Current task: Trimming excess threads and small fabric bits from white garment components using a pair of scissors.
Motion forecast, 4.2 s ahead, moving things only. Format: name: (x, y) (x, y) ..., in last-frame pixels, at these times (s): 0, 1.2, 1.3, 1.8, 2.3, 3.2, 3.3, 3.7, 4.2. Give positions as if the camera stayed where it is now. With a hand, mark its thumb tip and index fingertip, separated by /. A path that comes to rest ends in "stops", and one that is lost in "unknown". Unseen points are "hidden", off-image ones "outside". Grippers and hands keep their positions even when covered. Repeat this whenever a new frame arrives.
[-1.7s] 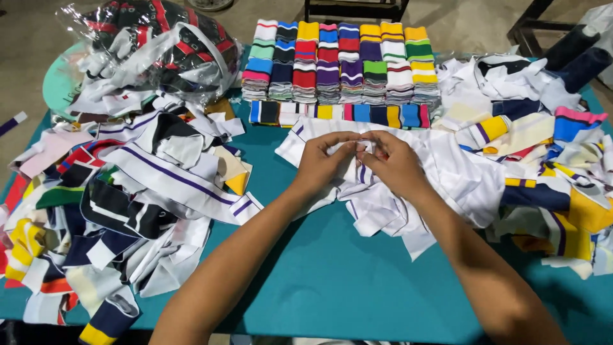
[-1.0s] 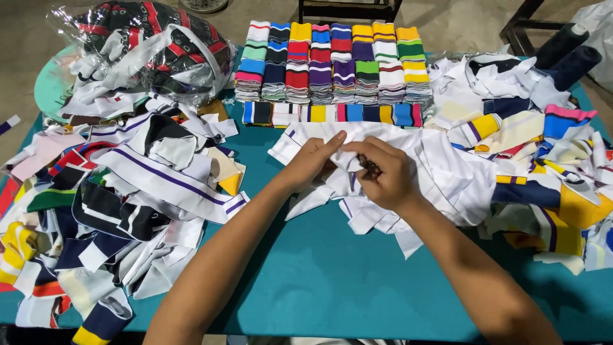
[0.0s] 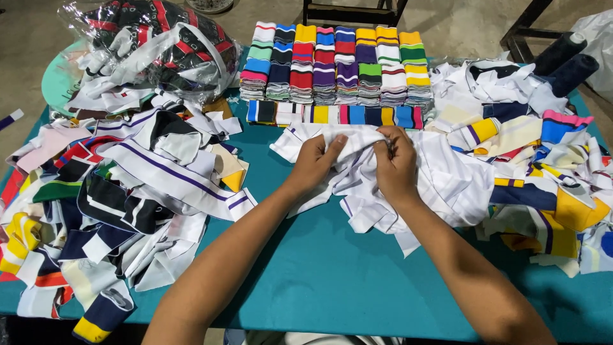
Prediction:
small red-handled thread snips: (391, 147) (372, 152) (369, 149) (378, 147) (395, 136) (398, 135) (398, 135) (338, 151) hidden
left hand: (343, 138)/(340, 159) (354, 140)/(335, 164) (343, 135)/(340, 147) (343, 131)/(344, 140) (351, 143)/(340, 135) (329, 135)/(333, 118) (328, 134)/(330, 115) (329, 142)/(328, 117) (333, 145)/(329, 104)
right hand: (381, 139)/(375, 136) (365, 155)/(361, 135) (363, 154)/(359, 130) (365, 150)/(359, 138) (372, 132)/(370, 132) (379, 138)/(385, 132) (378, 143)/(387, 125) (341, 162)/(334, 170) (383, 138)/(367, 145)

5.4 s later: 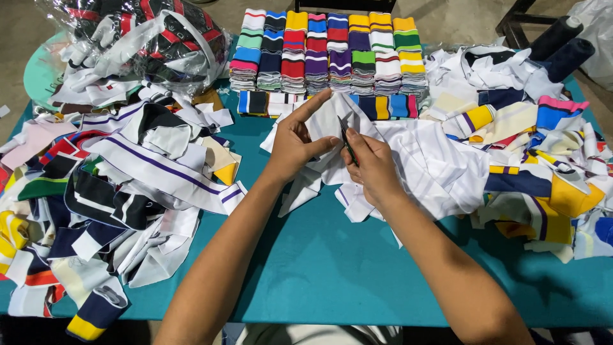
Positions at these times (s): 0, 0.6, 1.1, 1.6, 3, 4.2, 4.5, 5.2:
left hand: (337, 140)/(328, 89) (334, 140)/(328, 86) (336, 143)/(329, 89) (341, 145)/(334, 90) (347, 153)/(339, 92) (345, 155)/(341, 92) (346, 162)/(344, 97) (347, 167)/(346, 98)

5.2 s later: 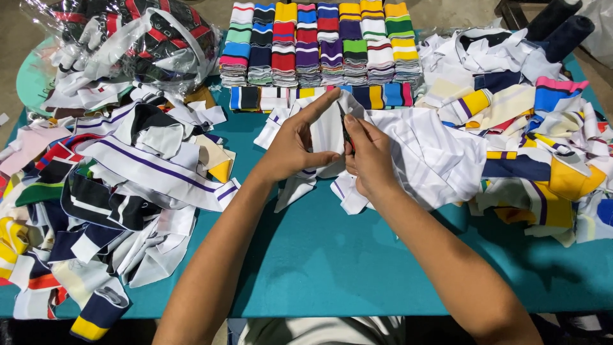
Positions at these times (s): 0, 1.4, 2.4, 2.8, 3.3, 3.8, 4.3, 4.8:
small red-handled thread snips: (346, 132) (360, 130) (377, 140) (362, 141) (360, 140) (386, 142) (404, 116) (395, 141)
white fabric piece with purple stripes: (380, 154) (377, 159) (371, 156) (372, 159) (370, 157) (370, 168) (371, 166) (367, 173)
left hand: (341, 160)/(336, 90) (287, 105)/(290, 90) (288, 143)/(293, 124) (286, 140)/(293, 123) (303, 150)/(297, 148) (290, 154)/(303, 135) (289, 152)/(288, 144) (290, 134)/(280, 144)
right hand: (348, 114)/(343, 139) (352, 141)/(354, 124) (362, 149)/(357, 153) (357, 150)/(356, 142) (354, 148)/(356, 147) (368, 152)/(361, 146) (382, 130)/(387, 115) (373, 158)/(377, 138)

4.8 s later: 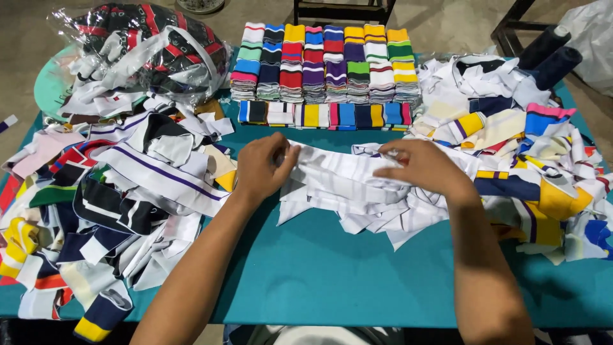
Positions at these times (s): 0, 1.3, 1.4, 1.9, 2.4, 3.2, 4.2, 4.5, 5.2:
small red-handled thread snips: (397, 157) (398, 135) (408, 133) (360, 173) (396, 126) (341, 175) (360, 149) (364, 142) (356, 146)
white fabric piece with purple stripes: (369, 187) (363, 181) (362, 174) (376, 176) (377, 177) (377, 176) (379, 180) stops
left hand: (297, 147)/(287, 156) (297, 148)/(297, 117) (285, 128)/(294, 102) (303, 143)/(286, 106) (310, 162)/(292, 114) (298, 139)/(303, 113) (328, 133)/(323, 141) (340, 138)/(326, 162) (327, 130)/(320, 146)
right hand: (375, 173)/(379, 153) (392, 145)/(398, 126) (390, 137)/(392, 121) (359, 187)/(351, 174) (374, 130)/(374, 130) (319, 179)/(328, 165) (345, 141)/(347, 158) (347, 138)/(346, 142) (345, 142)/(347, 139)

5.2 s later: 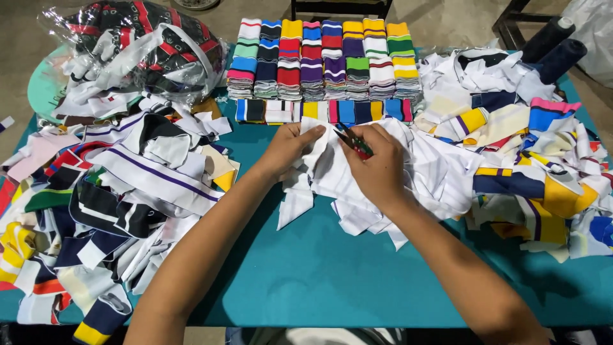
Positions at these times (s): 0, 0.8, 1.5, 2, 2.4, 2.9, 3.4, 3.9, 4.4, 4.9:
small red-handled thread snips: (354, 143) (343, 148) (333, 152) (352, 158) (352, 137) (363, 137) (334, 155) (336, 152) stops
white fabric piece with purple stripes: (378, 176) (377, 165) stops
left hand: (325, 127)/(317, 142) (301, 93)/(301, 104) (311, 113)/(315, 119) (307, 129)/(303, 126) (297, 120)/(295, 130) (315, 122)/(312, 133) (316, 113)/(318, 121) (330, 143)/(323, 137) (332, 148)/(325, 140) (335, 152)/(328, 142)
right hand: (343, 139)/(344, 135) (358, 133)/(344, 144) (344, 147)/(325, 166) (328, 154)/(347, 148) (345, 148)/(362, 130) (358, 143)/(366, 124) (338, 149)/(323, 168) (342, 136)/(332, 171) (338, 136)/(337, 172) (337, 134)/(336, 171)

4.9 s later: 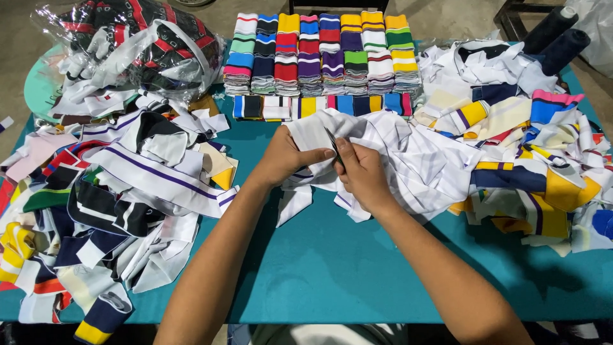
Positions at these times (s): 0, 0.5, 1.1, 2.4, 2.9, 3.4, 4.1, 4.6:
small red-handled thread snips: (335, 149) (336, 151) (336, 150) hidden (369, 136) (337, 148) (340, 148) (344, 149)
left hand: (334, 151)/(327, 141) (336, 155)/(327, 143) (342, 160)/(324, 138) (328, 161)/(325, 135) (318, 129)/(313, 150) (328, 147)/(321, 137) (334, 148)/(325, 133) (338, 157)/(327, 132)
right hand: (335, 133)/(335, 170) (339, 134)/(338, 168) (340, 137)/(339, 167) (358, 135)/(347, 152) (351, 132)/(353, 130) (342, 139)/(342, 177) (340, 135)/(344, 169) (347, 132)/(346, 161)

